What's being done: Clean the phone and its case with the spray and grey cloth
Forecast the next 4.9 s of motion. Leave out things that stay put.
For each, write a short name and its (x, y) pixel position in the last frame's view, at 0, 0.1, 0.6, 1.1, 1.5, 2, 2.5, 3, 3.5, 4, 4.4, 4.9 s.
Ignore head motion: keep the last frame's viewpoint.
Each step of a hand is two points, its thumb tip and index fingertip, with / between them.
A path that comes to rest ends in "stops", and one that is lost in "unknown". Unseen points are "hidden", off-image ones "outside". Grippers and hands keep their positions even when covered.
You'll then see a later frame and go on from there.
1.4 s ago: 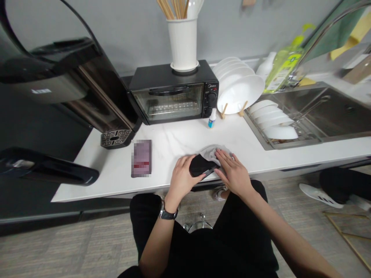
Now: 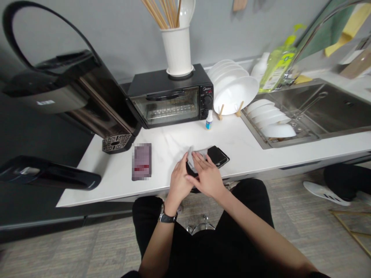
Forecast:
black smartphone: (211, 156) (207, 157) (203, 161) (203, 160) (206, 157) (200, 162) (205, 158) (202, 162) (207, 159) (201, 162) (209, 157) (201, 162)
grey cleaning cloth: (197, 157) (194, 161) (215, 163) (199, 155) (198, 167) (214, 152) (196, 170) (216, 158) (195, 166) (217, 156) (196, 163) (218, 159)
right hand: (186, 175)/(191, 157) (181, 185)/(185, 166) (209, 177)/(209, 162) (191, 169)/(195, 153) (191, 188)/(193, 174) (203, 162)/(211, 151) (187, 192)/(189, 180) (209, 168)/(213, 164) (185, 188)/(189, 179) (211, 164)/(214, 163) (185, 185)/(188, 173) (214, 168)/(216, 167)

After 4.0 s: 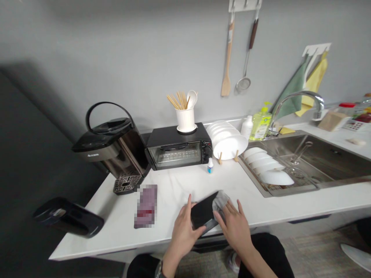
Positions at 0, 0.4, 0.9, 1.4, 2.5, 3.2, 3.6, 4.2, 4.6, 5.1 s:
black smartphone: (205, 209) (212, 203) (205, 210) (212, 205) (211, 205) (215, 201) (205, 206) (205, 210) (202, 212) (203, 212)
grey cleaning cloth: (220, 203) (200, 210) (221, 206) (199, 213) (201, 218) (199, 208) (219, 206) (220, 202) (210, 207) (210, 206)
right hand: (215, 212)/(218, 211) (188, 238)/(192, 222) (217, 218)/(220, 216) (187, 241)/(191, 226) (192, 248)/(194, 227) (189, 229)/(196, 217) (214, 222)/(217, 214) (210, 217)/(216, 211) (205, 229)/(209, 217) (207, 225)/(210, 216)

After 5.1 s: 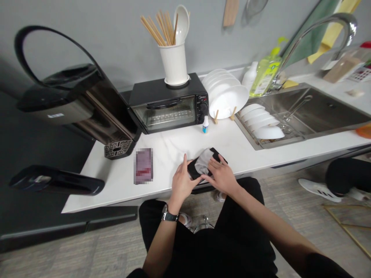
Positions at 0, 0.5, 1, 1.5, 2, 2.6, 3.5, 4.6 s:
black smartphone: (197, 167) (199, 165) (200, 163) (208, 169) (209, 173) (209, 165) (192, 166) (193, 157)
dark phone case: (209, 174) (209, 174) (209, 174) (222, 174) (217, 183) hidden hidden hidden
grey cleaning cloth: (204, 161) (210, 161) (208, 141) (210, 142) (210, 142) (210, 142) (207, 142) (189, 169)
left hand: (200, 176)/(186, 153) (199, 177)/(186, 153) (196, 174)/(189, 157) (203, 184)/(198, 165) (202, 185)/(201, 165) (201, 180)/(196, 161) (189, 174)/(187, 167) (190, 176)/(172, 158)
right hand: (201, 176)/(204, 169) (208, 175)/(209, 172) (216, 146)/(215, 140) (223, 160)/(220, 154) (221, 158)/(216, 157) (224, 163)/(220, 155) (209, 147)/(207, 141) (188, 183)/(183, 167)

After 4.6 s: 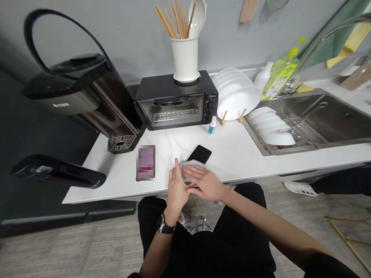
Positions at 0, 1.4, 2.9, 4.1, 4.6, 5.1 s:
black smartphone: (198, 158) (196, 148) stops
grey cleaning cloth: (193, 170) (211, 145) (205, 176) (203, 173) (201, 170) (199, 171)
small white and blue spray bottle: (212, 125) (212, 125) (212, 125) (212, 125) (212, 125) (208, 136)
left hand: (193, 177)/(176, 157) (203, 158)/(199, 142) (196, 190)/(196, 189) (199, 196)/(203, 178) (199, 195)/(202, 174) (153, 180)/(152, 167)
right hand: (191, 185)/(186, 167) (214, 149)/(213, 152) (220, 184)/(214, 176) (210, 191)/(204, 173) (216, 152)/(217, 151) (204, 139)/(207, 135)

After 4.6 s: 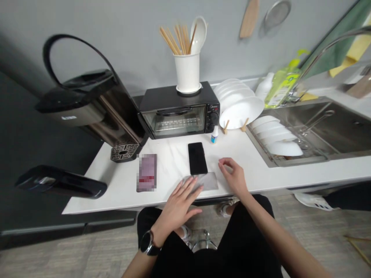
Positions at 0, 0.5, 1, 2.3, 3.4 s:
small white and blue spray bottle: (214, 135) (210, 146) (210, 153) stops
left hand: (201, 210)/(204, 187) (154, 192)/(153, 179) (144, 176)/(135, 161) stops
right hand: (219, 163)/(219, 162) (207, 149)/(209, 145) (242, 145)/(237, 144) (216, 134)/(218, 134) (215, 135)/(217, 131)

